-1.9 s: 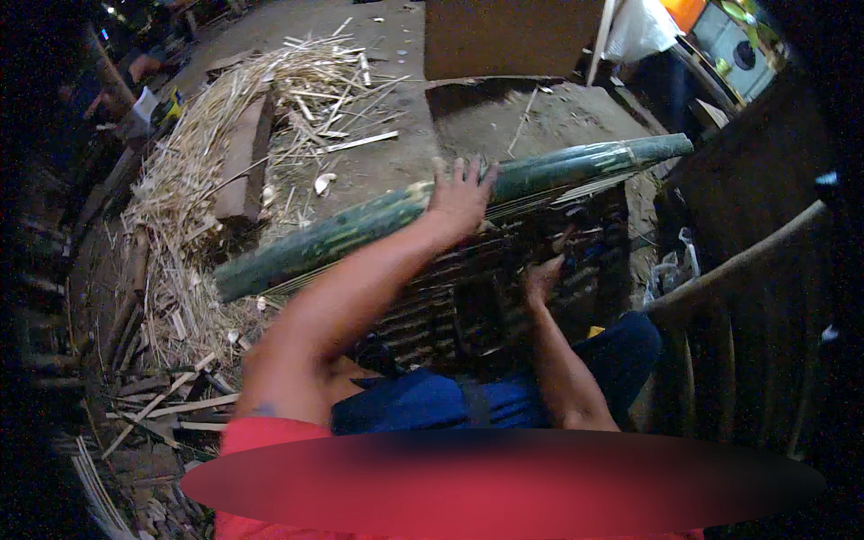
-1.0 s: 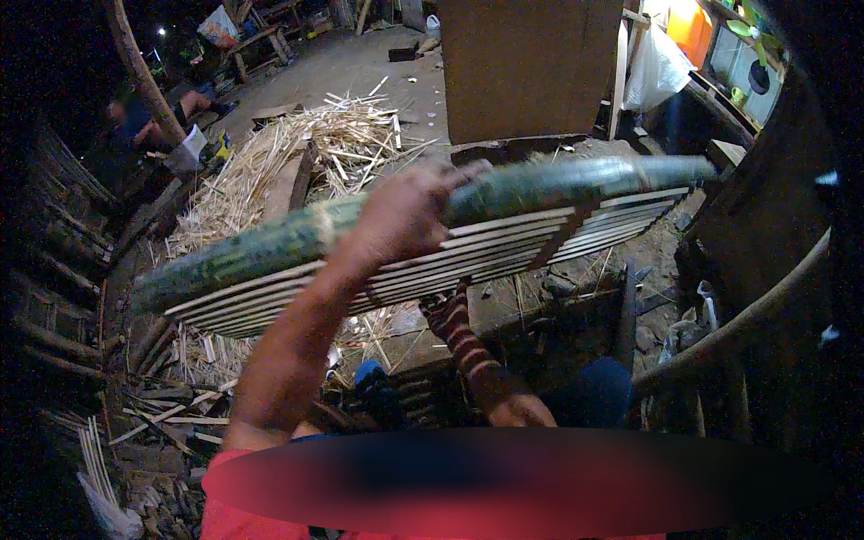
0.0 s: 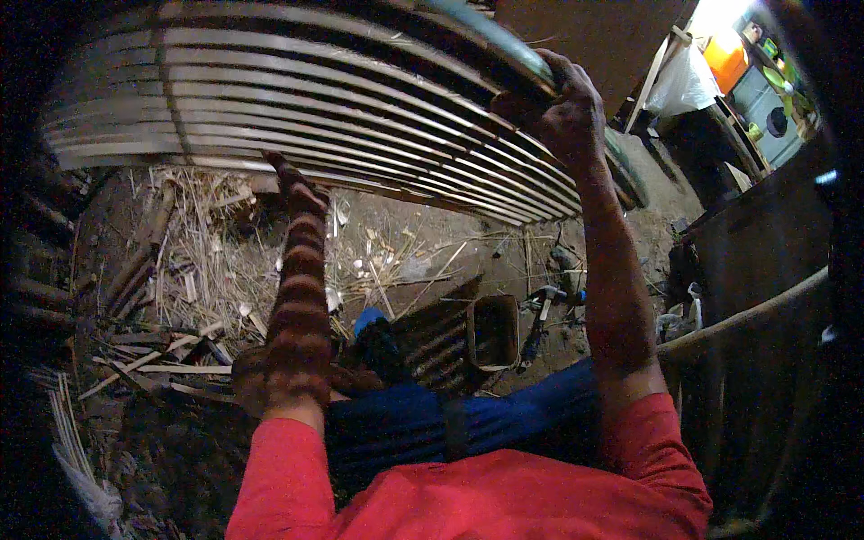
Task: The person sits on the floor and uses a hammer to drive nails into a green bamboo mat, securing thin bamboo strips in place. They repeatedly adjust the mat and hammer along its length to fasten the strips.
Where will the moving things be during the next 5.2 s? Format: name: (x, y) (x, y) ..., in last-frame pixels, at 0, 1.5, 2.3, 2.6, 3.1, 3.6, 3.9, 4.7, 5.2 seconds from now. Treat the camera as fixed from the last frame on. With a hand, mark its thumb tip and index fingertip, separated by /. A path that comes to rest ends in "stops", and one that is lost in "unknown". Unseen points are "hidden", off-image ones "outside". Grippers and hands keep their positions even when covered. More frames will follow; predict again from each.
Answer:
slatted green bamboo mat: (344, 115) (328, 258) (307, 268) (329, 256) (342, 256) (358, 264) (385, 258) (455, 257) (462, 253)
long green bamboo strip: hidden (295, 468) (285, 447) (229, 385) (199, 309) (292, 250) (371, 236) (503, 229) (521, 219)
left hand: (272, 161)/(292, 156) (273, 285)/(270, 279) (303, 423)/(296, 409) (272, 420)/(259, 396) (261, 340)/(222, 301) (350, 225)/(366, 176) (382, 234)/(402, 193) (397, 237)/(422, 195) (467, 347)/(467, 346)
right hand: (504, 96)/(536, 55) (357, 209)/(359, 171) (341, 233)/(327, 195) (393, 220)/(382, 174) (422, 214)/(429, 165) (537, 189)/(560, 180) (553, 194)/(565, 192) (545, 195)/(551, 196) (539, 199)/(536, 210)

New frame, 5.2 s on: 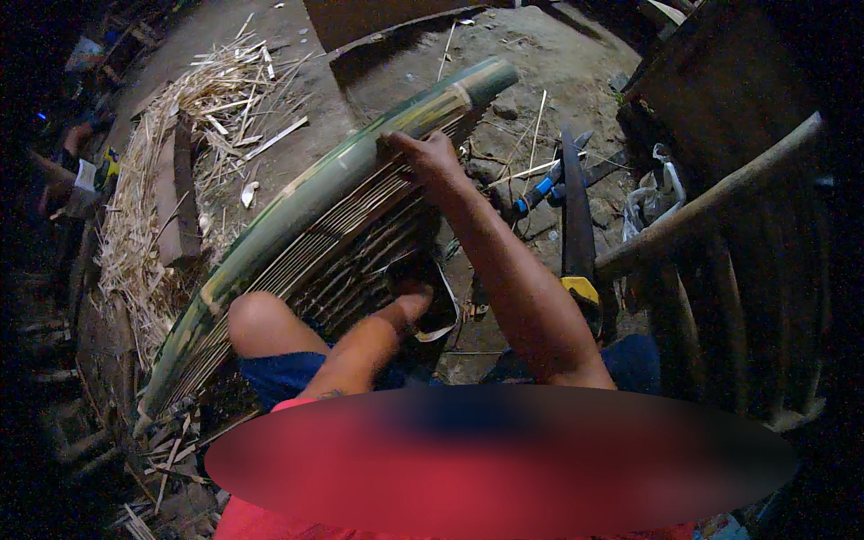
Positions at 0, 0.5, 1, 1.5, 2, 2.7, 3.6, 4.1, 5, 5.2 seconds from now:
slatted green bamboo mat: (324, 243) (341, 217) (372, 197) (406, 168) (418, 170) (416, 174) (398, 185) stops
long green bamboo strip: (304, 205) (327, 184) (377, 145) (408, 126) (418, 129) (414, 136) (396, 138) (393, 139) (387, 144) (385, 140)
claw hammer: (495, 219) (495, 219) (495, 219) (482, 242) (578, 95) (572, 76) (547, 98) (613, 69) (615, 63) (581, 71)
small metal nail: hidden hidden (491, 47) (496, 66) (499, 65) (501, 70) stops
left hand: (418, 311)/(419, 309) (410, 316)/(412, 318) (488, 44)/(491, 37) (492, 63)/(493, 60) (492, 64)/(493, 58) (487, 64)/(494, 63) (462, 106)/(471, 73) stops
right hand: (385, 135)/(393, 147) (385, 138)/(386, 144) (390, 137)/(394, 129) (467, 270)/(487, 256) (554, 152)/(571, 112) (550, 121)/(564, 73) (514, 146)/(524, 117) (580, 124)/(604, 86) (566, 111)/(589, 73) (547, 117)/(563, 84)

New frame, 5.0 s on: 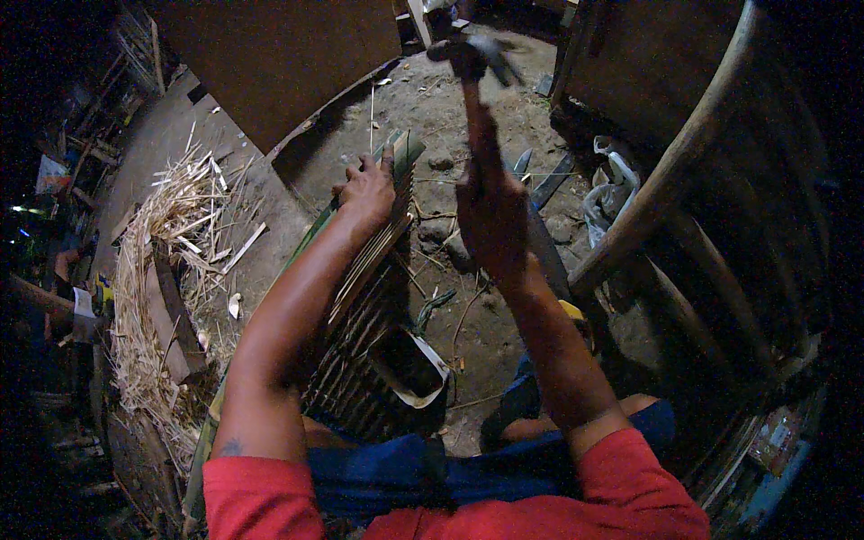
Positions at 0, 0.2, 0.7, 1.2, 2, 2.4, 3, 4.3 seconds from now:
slatted green bamboo mat: (351, 281) (349, 279) (352, 283) (351, 284) (310, 327) (310, 327) (310, 327) (287, 349)
long green bamboo strip: (327, 246) (325, 242) (327, 249) (321, 254) (286, 301) (286, 301) (286, 301) (259, 341)
claw hammer: (475, 111) (450, 132) (438, 153) (448, 139) (451, 217) (426, 248) (379, 268) (183, 414)
left hand: (383, 187)/(386, 151) (385, 189)/(386, 147) (384, 185)/(387, 148) (385, 184)/(388, 149) (409, 315)/(412, 308) (430, 387)/(430, 384) (424, 373)/(426, 371) (242, 321)/(245, 317)
right hand: (462, 169)/(472, 121) (452, 178)/(457, 137) (448, 188)/(445, 141) (449, 188)/(453, 165) (466, 244)/(466, 197) (455, 283)/(449, 233) (434, 294)/(417, 239) (314, 392)/(243, 347)

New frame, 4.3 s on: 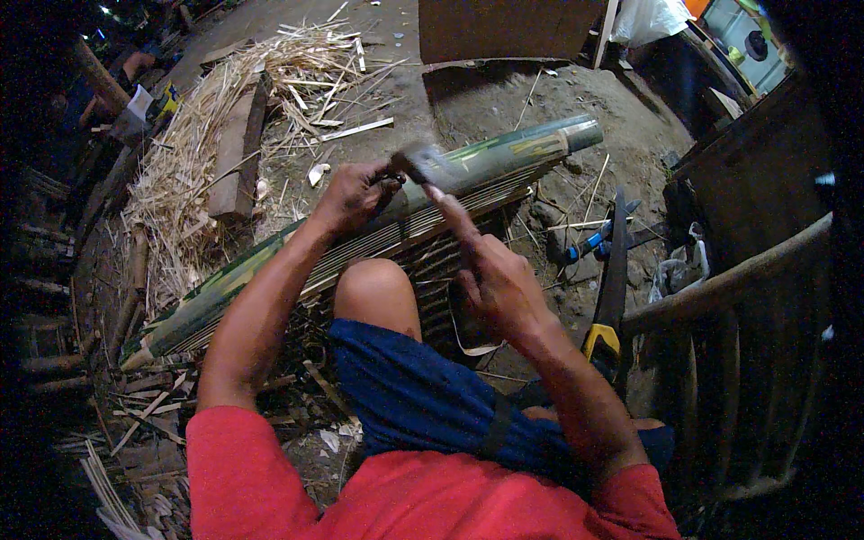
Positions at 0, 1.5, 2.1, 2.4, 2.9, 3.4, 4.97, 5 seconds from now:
slatted green bamboo mat: (378, 236) (379, 235) (377, 235) (377, 231) (371, 233) (413, 200) (452, 219) (452, 217)
long green bamboo strip: (362, 212) (362, 202) (358, 203) (361, 198) (355, 202) (414, 142) (442, 182) (443, 181)
claw hammer: (443, 202) (443, 184) (433, 195) (427, 192) (449, 227) (531, 221) (462, 146) (463, 145)
left hand: (394, 179)/(394, 178) (353, 227)/(355, 176) (356, 228)/(357, 175) (353, 222)/(353, 172) (302, 247)/(297, 197) (405, 173)/(396, 129) (462, 345)/(472, 342) (462, 344)/(472, 341)
right hand: (469, 279)/(457, 193) (475, 244)/(459, 178) (465, 241)/(447, 179) (460, 247)/(443, 180) (459, 270)/(462, 236) (521, 256)/(530, 235) (473, 179)/(474, 149) (474, 179)/(474, 149)

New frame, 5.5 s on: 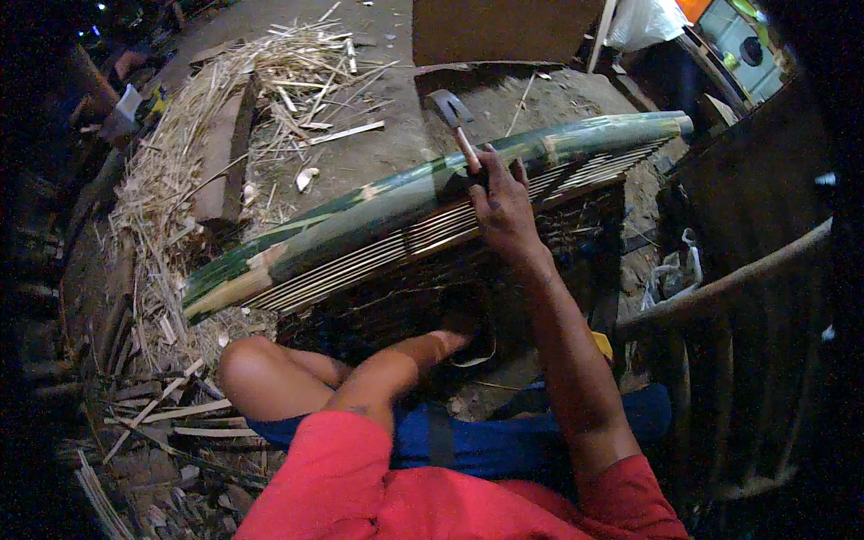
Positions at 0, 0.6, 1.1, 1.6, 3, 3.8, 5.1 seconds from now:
claw hammer: (467, 148) (468, 142) (480, 194) (482, 197) (505, 179) (440, 209) (451, 179)
small metal nail: hidden (363, 185) (403, 178) (403, 181) (397, 188) (397, 188) hidden
left hand: (453, 338)/(465, 334) (370, 186)/(382, 167) (394, 177)/(400, 168) (394, 184)/(403, 166) (355, 226)/(363, 175) (353, 224)/(361, 171) (478, 342)/(477, 342)
right hand: (478, 185)/(479, 154) (480, 178)/(481, 153) (510, 278)/(504, 197) (478, 271)/(466, 188) (476, 259)/(449, 177) (471, 249)/(456, 189) (452, 213)/(458, 167)

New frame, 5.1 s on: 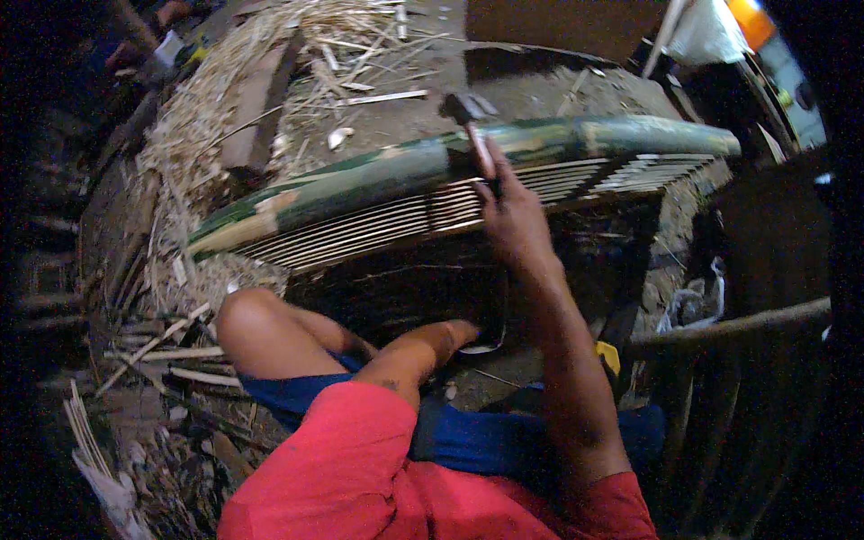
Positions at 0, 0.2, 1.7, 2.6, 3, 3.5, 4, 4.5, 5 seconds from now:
slatted green bamboo mat: (456, 200) (441, 207) (315, 232) (331, 237) (337, 238) (323, 245) (332, 231) (348, 229) (360, 227)
long green bamboo strip: (445, 162) (423, 173) (306, 218) (319, 224) (322, 223) (308, 228) (319, 221) (335, 222) (346, 218)
claw hammer: (483, 154) (481, 152) (354, 180) (208, 262) (189, 261) (199, 262) (333, 128) (283, 173) (191, 247)
small metal nail: hidden hidden (202, 247) (222, 254) (222, 254) (212, 258) hidden hidden hidden
left hand: (487, 330)/(485, 329) (477, 317)/(475, 316) (205, 249)/(204, 241) (225, 254)/(217, 249) (223, 255)/(216, 250) (214, 256)/(209, 252) (270, 256)/(262, 215) (273, 246)/(268, 213) (281, 249)/(273, 210)
right hand: (479, 190)/(493, 142) (481, 184)/(489, 141) (371, 211)/(370, 182) (249, 291)/(200, 260) (233, 302)/(182, 262) (247, 294)/(198, 257) (350, 156)/(336, 118) (319, 204)/(278, 173) (237, 264)/(191, 246)

